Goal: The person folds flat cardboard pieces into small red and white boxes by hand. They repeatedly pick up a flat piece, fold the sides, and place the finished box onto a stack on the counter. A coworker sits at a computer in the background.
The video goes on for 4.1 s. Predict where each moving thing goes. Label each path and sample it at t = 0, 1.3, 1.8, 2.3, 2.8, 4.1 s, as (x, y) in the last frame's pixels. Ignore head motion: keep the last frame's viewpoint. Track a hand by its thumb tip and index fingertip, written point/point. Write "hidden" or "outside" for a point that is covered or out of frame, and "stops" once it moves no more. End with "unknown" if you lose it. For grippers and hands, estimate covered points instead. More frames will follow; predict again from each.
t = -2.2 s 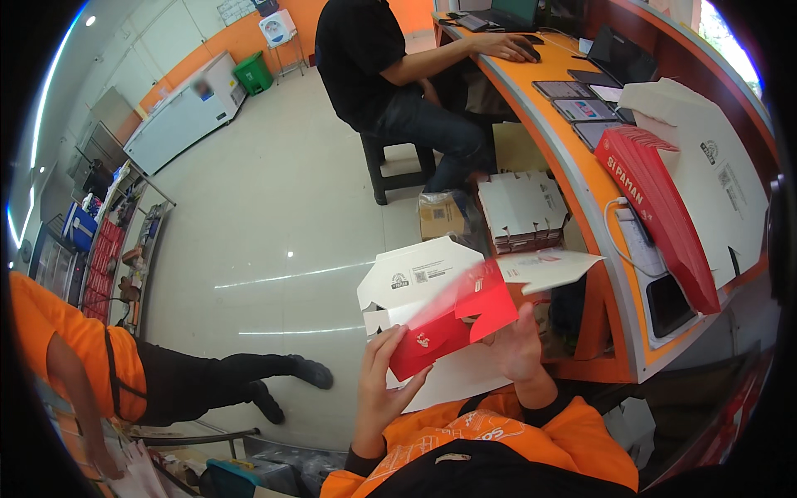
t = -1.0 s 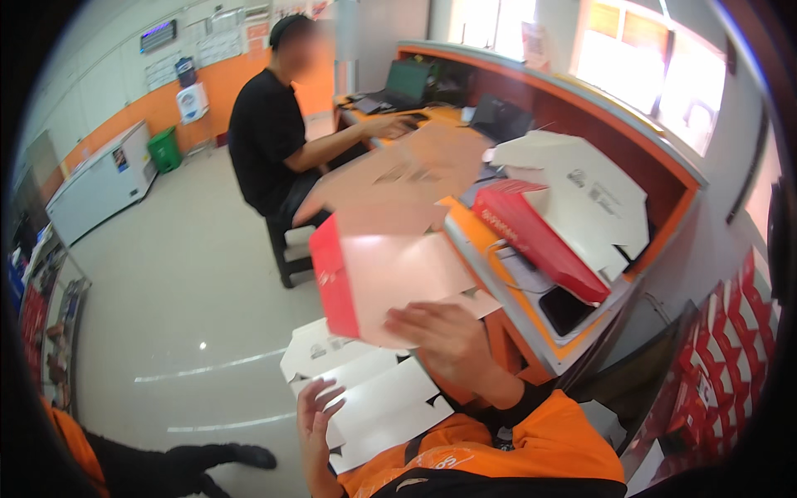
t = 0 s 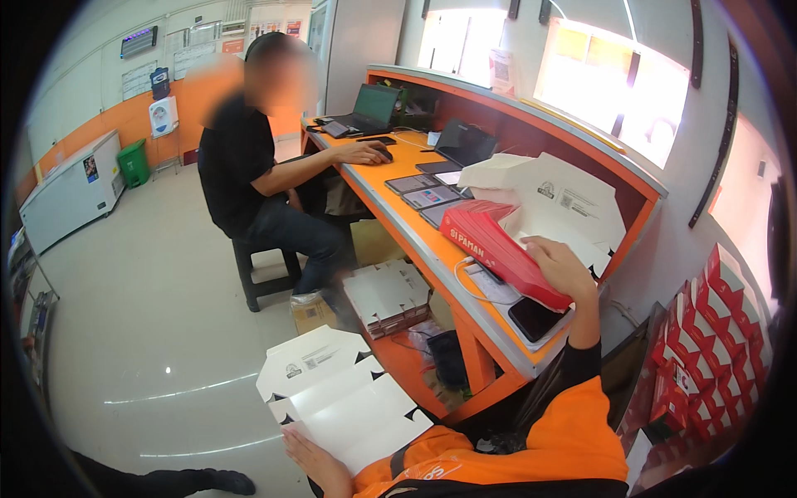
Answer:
red and white cardboard box: (554, 224) (532, 232) stops
red and white cardboard box: (339, 398) (340, 396) (339, 401) (351, 354) (375, 351) (378, 340)
left hand: (316, 447)/(291, 432) (349, 446)/(325, 424) (282, 434)/(288, 425) (334, 438)/(321, 412) (344, 427)/(344, 395) (340, 425)/(293, 396)
right hand: (540, 247)/(534, 244) (385, 416)/(381, 406) (322, 432)/(317, 434) (340, 385)/(332, 383) (356, 383)/(350, 375) (364, 398)/(339, 389)

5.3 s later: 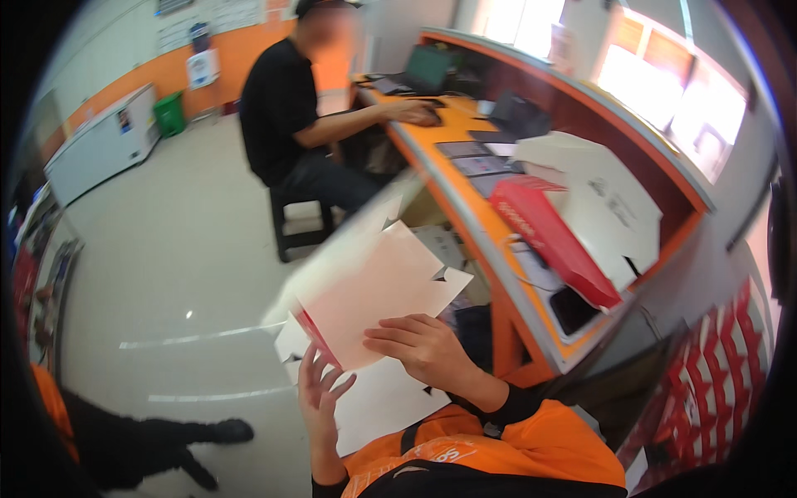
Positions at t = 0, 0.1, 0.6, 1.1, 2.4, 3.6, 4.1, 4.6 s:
red and white cardboard box: (367, 286) (393, 233) (621, 215) (614, 220) (583, 224) stops
red and white cardboard box: (380, 398) (380, 398) (380, 398) (380, 398) (370, 362) (386, 320) (379, 308) (391, 312)
left hand: (332, 379)/(318, 349) (345, 385)/(326, 355) (336, 417)/(292, 397) (336, 415)/(297, 393) (292, 386)/(315, 383) (334, 405)/(335, 386) (351, 403)/(348, 383) (348, 393)/(343, 374)
right hand: (399, 347)/(374, 339) (442, 331)/(417, 318) (591, 229)/(589, 220) (584, 230)/(582, 222) (327, 395)/(333, 391) (345, 360)/(336, 356) (353, 355)/(344, 346) (356, 355)/(347, 346)

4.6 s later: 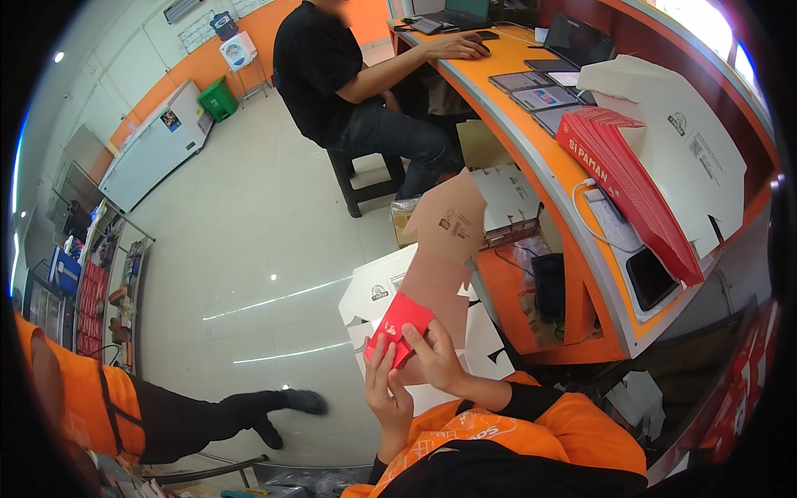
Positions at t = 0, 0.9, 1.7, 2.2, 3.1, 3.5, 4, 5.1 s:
red and white cardboard box: (433, 286) (428, 304) (422, 287) (404, 255) (691, 168) (678, 167) stops
red and white cardboard box: (371, 305) (371, 305) (371, 305) (371, 305) (371, 305) (371, 305) (418, 324) (470, 262)
left hand: (398, 366)/(395, 344) (411, 362)/(374, 332) (392, 358)/(350, 328) (351, 353)/(346, 314) (398, 370)/(357, 357) (404, 368)/(363, 352) (430, 377)/(396, 350) (422, 356)/(410, 321)
right hand: (409, 325)/(400, 314) (414, 335)/(402, 323) (404, 336)/(407, 300) (426, 328)/(404, 306) (650, 185)/(647, 181) (564, 243)/(577, 203) (387, 353)/(389, 355) (427, 323)/(419, 309)

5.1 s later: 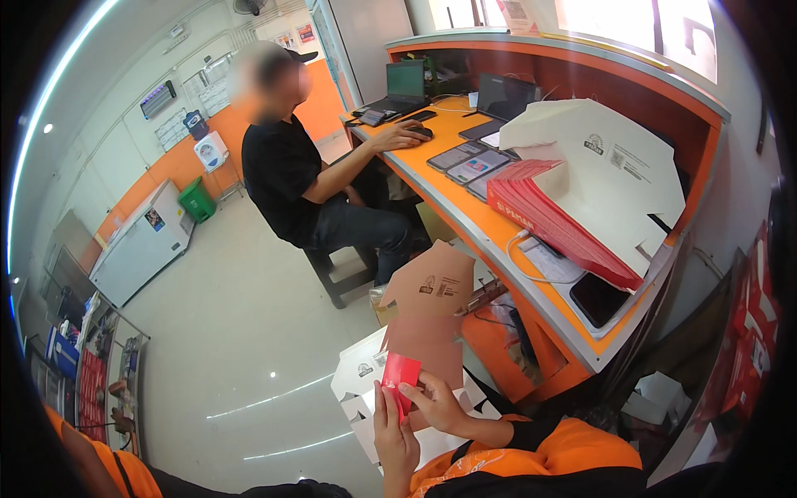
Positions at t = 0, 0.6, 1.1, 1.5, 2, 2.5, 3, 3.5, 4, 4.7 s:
red and white cardboard box: (423, 330) (399, 335) (404, 343) (396, 354) (368, 290) (639, 174) (614, 192) (609, 200) (584, 199) (584, 199)
red and white cardboard box: (361, 380) (361, 380) (361, 380) (361, 380) (361, 380) (361, 380) (361, 380) (408, 397) stops
left hand: (403, 414)/(386, 387) (407, 421)/(367, 387) (387, 409)/(348, 380) (392, 409)/(353, 384) (360, 436)/(352, 393) (399, 443)/(360, 432) (385, 432)/(364, 421) (381, 436)/(363, 423) (404, 424)/(383, 414) (337, 425)/(362, 415)
right hand: (402, 386)/(394, 377) (399, 403)/(383, 391) (394, 380)/(397, 360) (392, 378)/(390, 366) (452, 362)/(419, 350) (602, 214)/(600, 210) (576, 216)/(574, 214) (669, 266)/(660, 277) (597, 369)/(609, 304) (382, 431)/(382, 430)

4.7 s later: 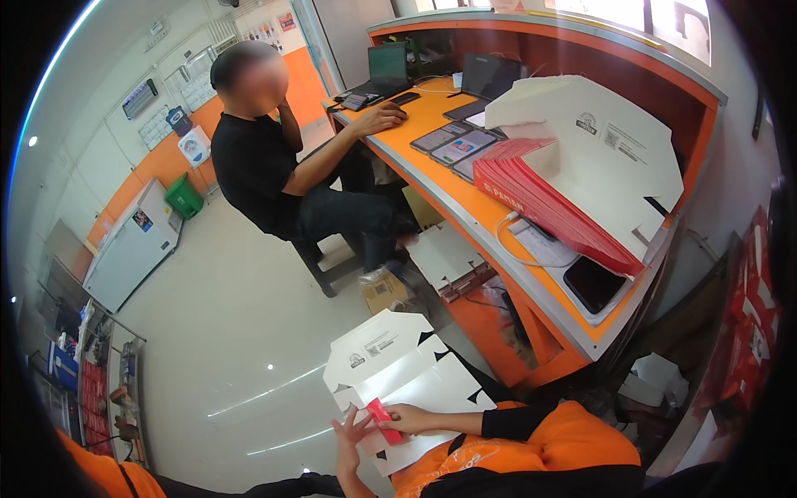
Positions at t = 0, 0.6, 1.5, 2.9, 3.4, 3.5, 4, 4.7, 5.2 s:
red and white cardboard box: (401, 386) (398, 371) (386, 382) (378, 348) (361, 349) (363, 347) (649, 132) (593, 169) (579, 169)
red and white cardboard box: hidden (401, 437) (401, 437) (401, 437) (401, 437) (401, 437) (401, 437) (401, 437) (375, 399)
left hand: (330, 420)/(356, 407) (374, 442)/(342, 418) (366, 436)/(363, 419) (379, 405)/(336, 381) (366, 392)/(323, 376) (352, 397)/(324, 374) (381, 422)/(342, 416) (387, 426)/(354, 414) (387, 413)/(387, 406)
right hand: (377, 423)/(377, 422) (381, 370)/(374, 366) (366, 400)/(363, 402) (401, 363)/(401, 333) (377, 409)/(363, 375) (400, 384)/(374, 368) (618, 210)/(599, 179) (535, 186)/(540, 171) (418, 427)/(425, 408)

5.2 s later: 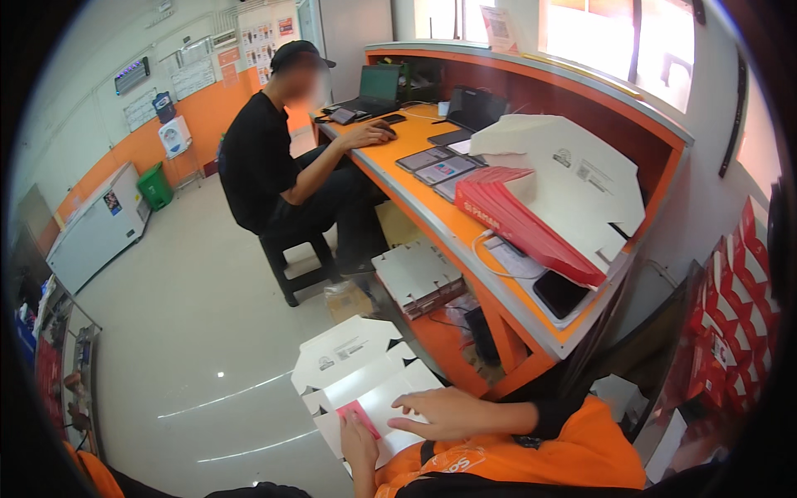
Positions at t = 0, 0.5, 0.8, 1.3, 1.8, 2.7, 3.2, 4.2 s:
red and white cardboard box: (364, 386) (365, 382) (364, 357) (371, 318) (364, 334) (369, 355) (528, 167) (548, 199)
red and white cardboard box: hidden hidden (314, 371) (314, 371) (314, 371) (314, 371) (314, 371) (355, 400)
left hand: (355, 417)/(354, 413) (298, 427)/(321, 417) (345, 461)/(329, 426) (361, 412)/(353, 388) (365, 410)/(320, 384) (337, 404)/(305, 390) (343, 422)/(302, 413) (362, 429)/(330, 419)
right hand: (395, 425)/(398, 409) (343, 424)/(342, 424) (347, 391)/(340, 388) (352, 370)/(348, 365) (356, 384)/(340, 367) (352, 427)/(330, 388) (520, 269)/(492, 238) (478, 247)/(485, 217)

